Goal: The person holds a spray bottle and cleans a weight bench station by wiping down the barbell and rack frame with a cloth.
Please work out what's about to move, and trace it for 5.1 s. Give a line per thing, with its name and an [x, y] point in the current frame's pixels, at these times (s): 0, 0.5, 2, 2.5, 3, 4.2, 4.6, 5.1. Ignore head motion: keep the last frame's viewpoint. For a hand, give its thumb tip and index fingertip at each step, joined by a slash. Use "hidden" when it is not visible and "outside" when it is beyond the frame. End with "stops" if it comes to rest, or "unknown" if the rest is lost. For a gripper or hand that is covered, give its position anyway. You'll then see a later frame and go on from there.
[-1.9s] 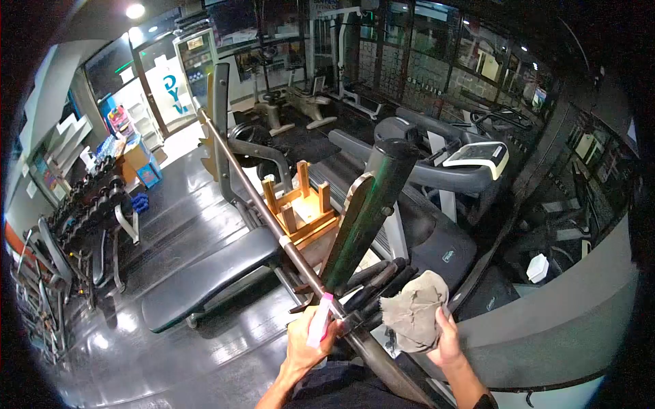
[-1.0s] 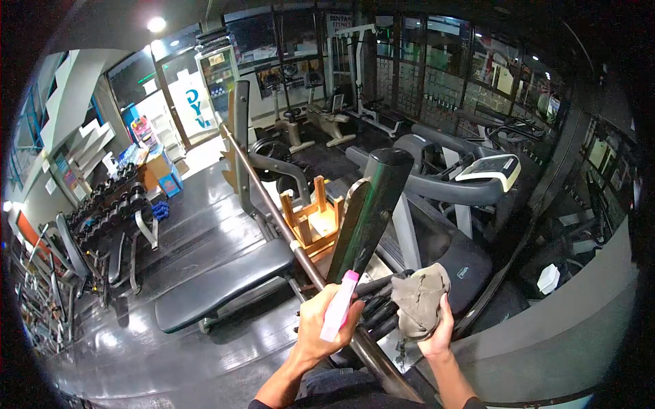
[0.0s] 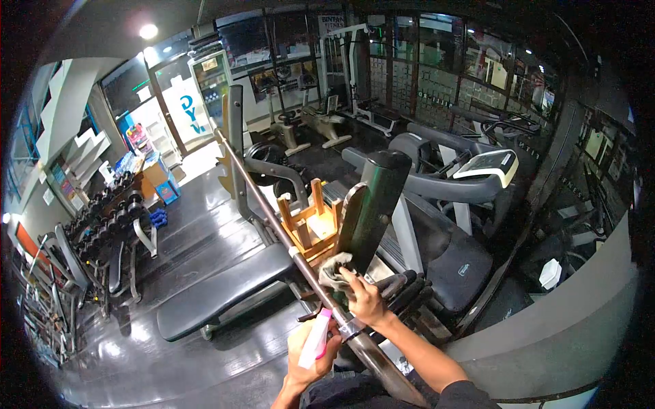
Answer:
spray bottle with pink nozzle: [315, 339] [308, 342] [298, 359] [312, 359] [316, 359] [321, 358] [325, 358] [328, 356]
gray cleaning cloth: [336, 272] [369, 185] [315, 280] [327, 256] [349, 194] [336, 275] [343, 295] [356, 215]
left hand: [340, 336]/[332, 322] [333, 340]/[327, 327] [320, 358]/[316, 346] [337, 356]/[330, 350] [339, 356]/[333, 347] [344, 355]/[339, 347] [350, 357]/[346, 348] [352, 352]/[346, 344]
right hand: [352, 285]/[345, 261] [369, 222]/[370, 196] [338, 279]/[325, 261] [345, 269]/[328, 253] [346, 213]/[338, 194] [347, 285]/[340, 261] [353, 297]/[349, 281] [365, 234]/[347, 219]

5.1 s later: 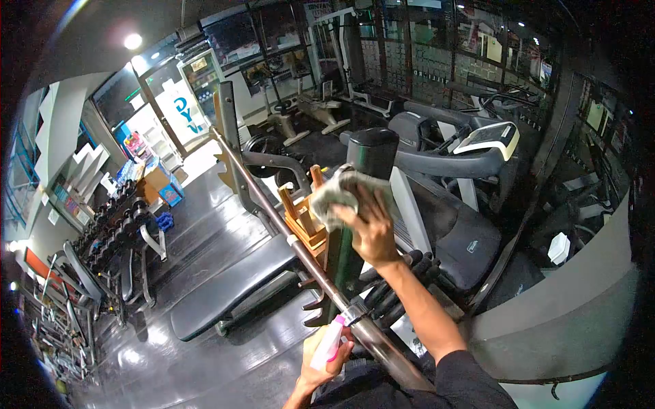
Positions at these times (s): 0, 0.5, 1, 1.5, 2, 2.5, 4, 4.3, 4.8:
gray cleaning cloth: [345, 197] [354, 253] [346, 154] [401, 157] [393, 207] [371, 215] [376, 138] [347, 143] [409, 183]
right hand: [358, 216]/[336, 202] [372, 256]/[362, 236] [359, 147]/[358, 123] [393, 163]/[391, 160] [387, 207]/[401, 192] [387, 220]/[380, 199] [379, 144]/[380, 122] [366, 145]/[353, 126] [395, 181]/[387, 176]

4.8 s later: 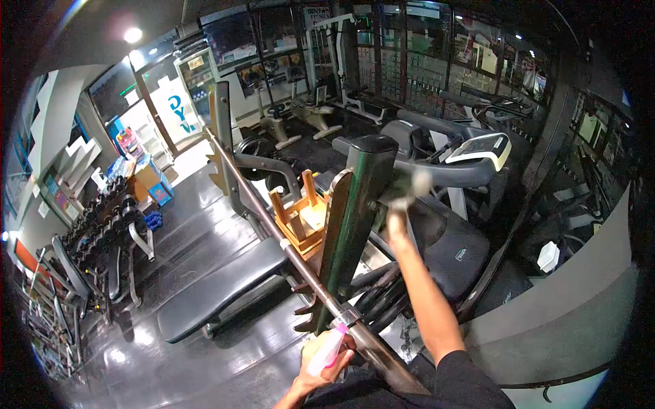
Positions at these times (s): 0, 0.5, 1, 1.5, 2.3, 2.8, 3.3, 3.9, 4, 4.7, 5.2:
spray bottle with pink nozzle: [326, 351] [323, 347] [328, 345] [318, 344] [316, 341] [320, 343] [327, 349] [333, 348] [332, 349] [323, 350] [317, 349]
gray cleaning cloth: [404, 190] [375, 149] [360, 144] [385, 233] [376, 248] [357, 220] [379, 188] [372, 249] [386, 240] [376, 232] [398, 167]
right hand: [391, 188]/[383, 183] [373, 153]/[374, 129] [374, 145]/[373, 122] [372, 230]/[379, 220] [389, 247]/[390, 230] [362, 238]/[357, 222] [383, 212]/[384, 192] [382, 248]/[381, 239] [397, 233]/[401, 229] [375, 227]/[383, 216] [394, 176]/[401, 159]

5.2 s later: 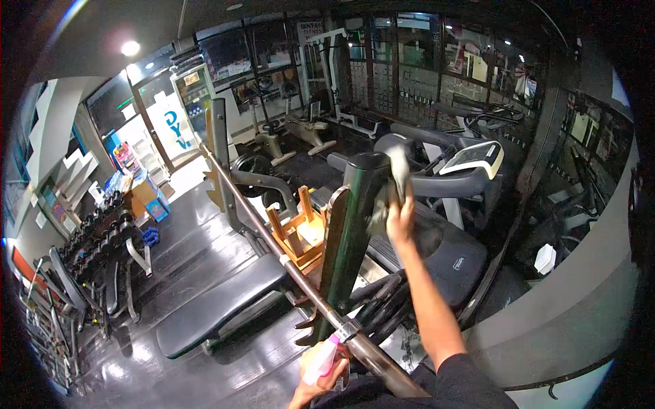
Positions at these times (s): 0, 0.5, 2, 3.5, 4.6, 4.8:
gray cleaning cloth: [393, 182] [393, 191] [390, 239] [342, 209] [332, 287] [350, 251]
right hand: [389, 191]/[395, 174] [390, 194]/[395, 182] [391, 234]/[400, 225] [341, 234]/[335, 211] [348, 286]/[335, 279] [370, 257]/[360, 239]

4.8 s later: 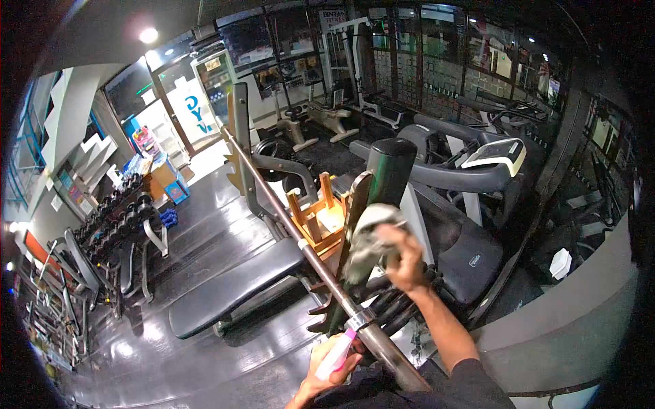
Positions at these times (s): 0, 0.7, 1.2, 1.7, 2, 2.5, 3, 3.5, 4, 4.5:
spray bottle with pink nozzle: [336, 355] [341, 353] [342, 354] [328, 355] [329, 354] [324, 355] [317, 356] [323, 356] [321, 356] [310, 358]
gray cleaning cloth: [370, 237] [395, 236] [407, 218] [376, 269] [392, 245] [365, 291] [361, 257] [405, 229] [368, 295] [348, 280]
left hand: [360, 353]/[356, 340] [365, 353]/[363, 341] [371, 354]/[367, 343] [355, 354]/[353, 343] [356, 354]/[353, 344] [350, 353]/[346, 343] [342, 353]/[338, 343] [347, 353]/[342, 343] [344, 351]/[340, 342] [333, 353]/[330, 346]
right hand: [390, 245]/[381, 226] [393, 223]/[394, 214] [404, 218]/[411, 199] [379, 263]/[381, 253] [382, 254]/[386, 241] [364, 295]/[362, 291] [357, 267]/[355, 254] [396, 228]/[390, 224] [373, 296]/[374, 290] [359, 291]/[354, 287]

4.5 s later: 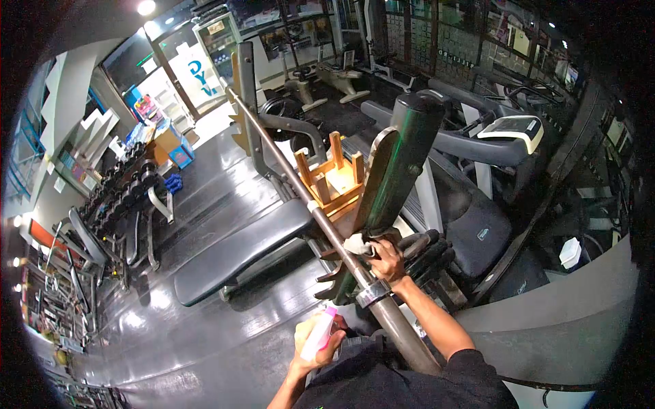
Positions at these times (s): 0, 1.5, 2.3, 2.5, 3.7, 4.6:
spray bottle with pink nozzle: [318, 334] [319, 279] [328, 306] [332, 317] [353, 359] [314, 317]
gray cleaning cloth: [360, 246] [465, 270] [422, 408] outside outside [384, 311]
left hand: [344, 330]/[341, 322] [324, 293]/[333, 286] [333, 323]/[338, 315] [338, 331]/[342, 324] [358, 372]/[360, 364] [321, 330]/[331, 325]
right hand: [371, 259]/[366, 255] [485, 266]/[487, 255] outside outside outside [370, 324]/[379, 307]

